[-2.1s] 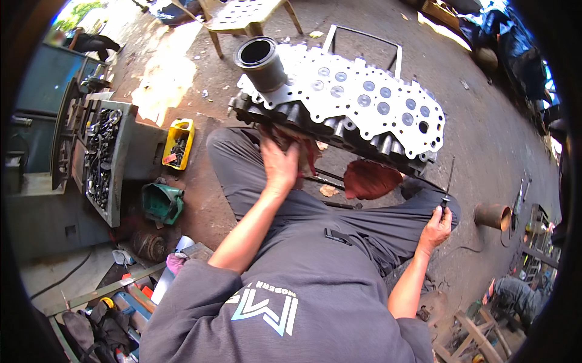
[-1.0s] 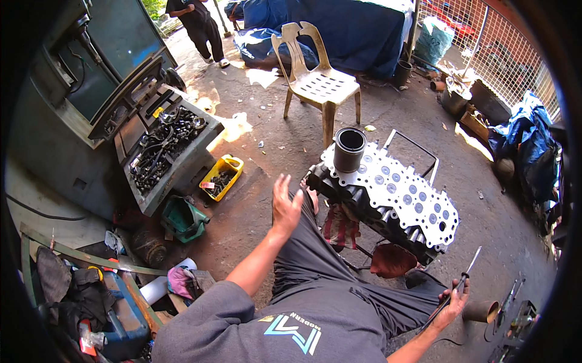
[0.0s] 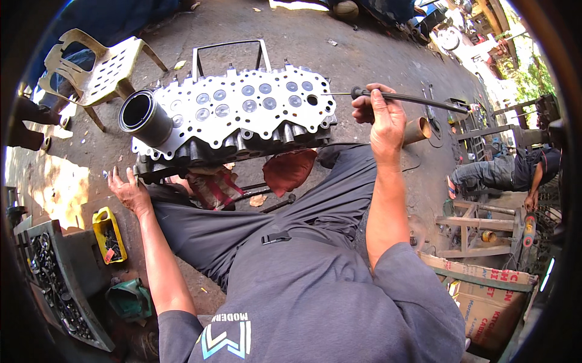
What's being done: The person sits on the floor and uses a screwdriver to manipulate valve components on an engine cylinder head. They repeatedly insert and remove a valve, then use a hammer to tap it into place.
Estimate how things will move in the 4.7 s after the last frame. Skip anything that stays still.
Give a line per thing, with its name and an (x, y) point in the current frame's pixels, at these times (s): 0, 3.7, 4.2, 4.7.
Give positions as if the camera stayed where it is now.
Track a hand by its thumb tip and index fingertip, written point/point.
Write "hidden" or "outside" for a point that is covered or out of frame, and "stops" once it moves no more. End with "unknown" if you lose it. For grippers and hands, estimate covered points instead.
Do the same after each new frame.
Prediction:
black valve lapping stick with suction cup: (407, 98) (334, 74) stops
steel engine valve: (340, 93) (311, 100) stops
left hand: (129, 175)/(125, 167) (137, 164)/(124, 163) stops

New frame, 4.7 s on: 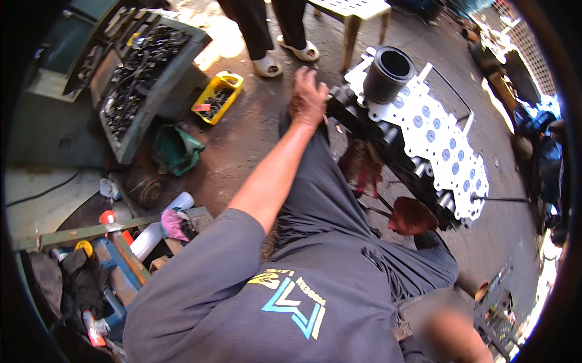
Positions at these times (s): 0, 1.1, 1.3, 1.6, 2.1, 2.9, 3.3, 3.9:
black valve lapping stick with suction cup: (501, 199) (500, 199) (501, 201) (502, 200) (503, 175) (467, 125) (468, 129) (462, 122)
steel engine valve: (418, 121) (418, 121) (418, 121) (418, 121) (418, 121) (418, 121) (418, 121) (427, 137)
left hand: (323, 84)/(312, 71) (313, 80)/(306, 70) (312, 80)/(305, 69) (302, 75)/(291, 62) (314, 79)/(305, 67) (301, 83)/(292, 71) (298, 83)/(289, 72) (304, 81)/(296, 70)

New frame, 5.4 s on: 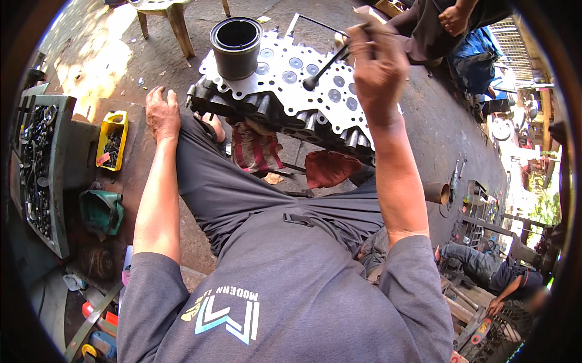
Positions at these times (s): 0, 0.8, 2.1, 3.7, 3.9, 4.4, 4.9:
black valve lapping stick with suction cup: (333, 60) (333, 57) (345, 139) (285, 172) (290, 174) (345, 199) (318, 178)
steel engine valve: (309, 84) (309, 86) (329, 71) (260, 154) (259, 153) (320, 163) (258, 128)
red and white striped rag: (256, 149) (256, 149) (256, 149) (250, 137) (249, 140) (254, 147) (254, 147)
left hand: (170, 91)/(162, 87) (170, 91)/(163, 87) (166, 93)/(158, 89) (255, 145)/(252, 149) (250, 141)/(252, 146) (281, 174)/(274, 160) (307, 174)/(313, 155)
right hand: (353, 32)/(356, 12) (342, 38)/(350, 18) (343, 153)/(347, 126) (282, 176)/(280, 166) (292, 182)/(291, 173) (345, 205)/(344, 196) (317, 190)/(317, 172)

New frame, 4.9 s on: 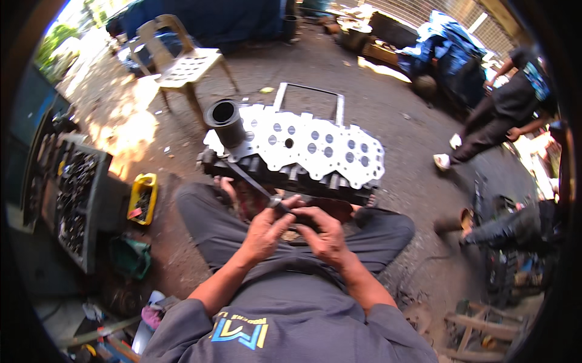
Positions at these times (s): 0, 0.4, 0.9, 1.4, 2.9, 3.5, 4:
black valve lapping stick with suction cup: (300, 218) (232, 218) (162, 165) (164, 135) (169, 133) (189, 169) (239, 213)
steel engine valve: (254, 184) (216, 163) (142, 114) (153, 101) (164, 103) (169, 117) (218, 151)
thin metal paste applicator rod: hidden hidden hidden hidden hidden (269, 115) (292, 191)
left hand: (289, 216)/(295, 200) (232, 198)/(236, 183) (157, 149)/(164, 133) (166, 129)/(169, 121) (170, 127)/(174, 120) (179, 149)/(186, 134) (227, 197)/(234, 179)
right hand: (300, 228)/(296, 212) (338, 222)/(337, 215) (365, 221)/(366, 219) (334, 204)/(333, 200) (231, 113)/(237, 111) (300, 105)/(295, 105) (334, 183)/(321, 172)

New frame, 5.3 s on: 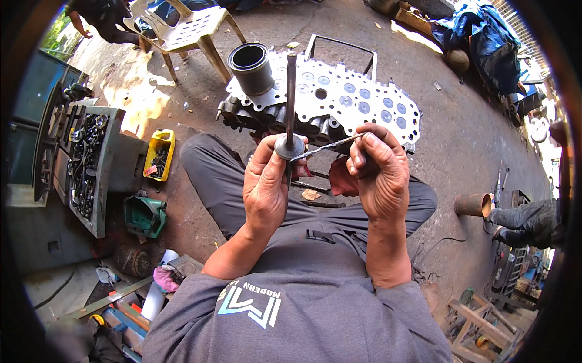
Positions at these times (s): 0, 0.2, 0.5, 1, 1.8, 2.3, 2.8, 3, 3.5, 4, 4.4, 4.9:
black valve lapping stick with suction cup: (289, 174) (290, 173) (287, 171) (285, 174) (286, 174) (286, 180) (287, 181) (287, 180) (280, 177) (281, 183) stops
steel engine valve: (290, 107) (291, 104) (285, 102) (283, 104) (282, 107) (280, 112) (285, 111) (284, 110) (274, 109) (273, 114) (278, 116) (271, 111)
thin metal paste applicator rod: (327, 146) (326, 146) (328, 147) (325, 149) (326, 152) (323, 154) (318, 152) (315, 152) (315, 155) (312, 158) stops
left hand: (274, 151)/(293, 139) (274, 151)/(293, 139) (268, 146)/(290, 137) (265, 148)/(293, 138) (266, 148)/(295, 140) (267, 148)/(297, 141) (270, 147)/(301, 142) (270, 146)/(300, 141) (263, 142)/(292, 137) (264, 139)/(291, 138) (267, 141)/(294, 139) (265, 135)/(293, 132)
right hand: (371, 136)/(358, 126) (369, 135)/(357, 127) (375, 136)/(362, 128) (373, 136)/(358, 128) (371, 136)/(359, 130) (367, 137)/(356, 131) (358, 137)/(346, 131) (355, 136)/(345, 132) (360, 139)/(348, 135) (356, 140)/(345, 137) stops

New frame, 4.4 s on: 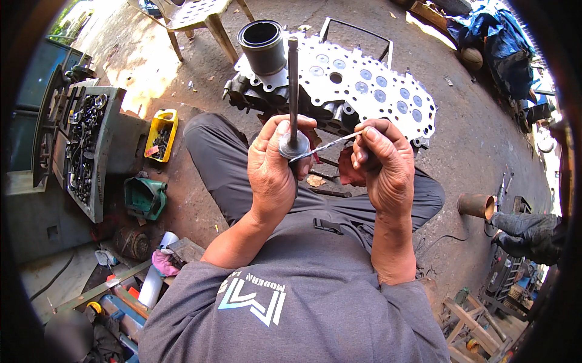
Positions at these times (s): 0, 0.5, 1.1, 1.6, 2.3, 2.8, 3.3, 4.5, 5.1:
black valve lapping stick with suction cup: (296, 171) (295, 172) (295, 175) (297, 179) (299, 178) (259, 159) (265, 155) (452, 187) (428, 119)
steel engine valve: (294, 98) (286, 92) (284, 96) (293, 101) (293, 102) (216, 100) (206, 73) (424, 114) (367, 73)
thin metal paste applicator rod: (326, 146) (326, 145) (323, 149) (323, 151) (323, 151) (282, 23) hidden hidden hidden
left hand: (280, 124)/(310, 124) (279, 117)/(309, 116) (280, 117)/(308, 118) (287, 120)/(315, 122) (288, 120)/(315, 122) (230, 109)/(258, 102) (236, 91)/(259, 82) (184, 82)/(177, 79) (215, 93)/(207, 90)
right hand: (372, 131)/(360, 125) (376, 132)/(364, 128) (373, 134)/(361, 130) (367, 132)/(357, 131) (365, 131)/(354, 132) (303, 22)/(308, 21) (306, 106)/(313, 73) (454, 181)/(440, 171) (436, 117)/(422, 115)

